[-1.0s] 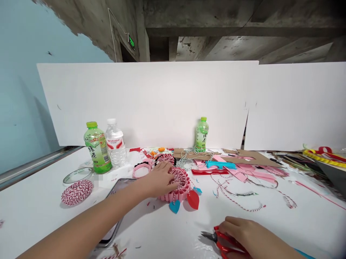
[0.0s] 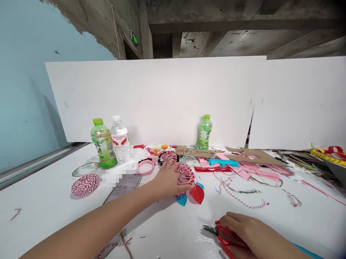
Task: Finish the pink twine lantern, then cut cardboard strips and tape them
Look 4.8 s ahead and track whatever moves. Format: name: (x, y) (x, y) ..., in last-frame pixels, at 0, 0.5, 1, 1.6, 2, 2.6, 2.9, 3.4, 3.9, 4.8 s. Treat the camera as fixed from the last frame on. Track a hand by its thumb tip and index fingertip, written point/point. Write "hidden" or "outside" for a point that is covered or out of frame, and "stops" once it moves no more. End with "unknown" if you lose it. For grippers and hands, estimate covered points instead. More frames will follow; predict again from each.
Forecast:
pink twine lantern with paper hearts: (182, 178) (178, 176) (180, 176) (193, 181) (192, 181) (196, 188) (198, 190) (200, 194) (200, 194) (170, 180)
left hand: (189, 186)/(182, 178) (181, 203)/(184, 181) (173, 180)/(170, 173) (178, 188)/(179, 171) (181, 192)/(183, 178) (188, 201)/(183, 185) (190, 202)/(186, 184) (194, 212)/(189, 191) (193, 213)/(190, 192) (164, 180)/(167, 187)
right hand: (229, 244)/(221, 240) (225, 249)/(223, 249) unknown

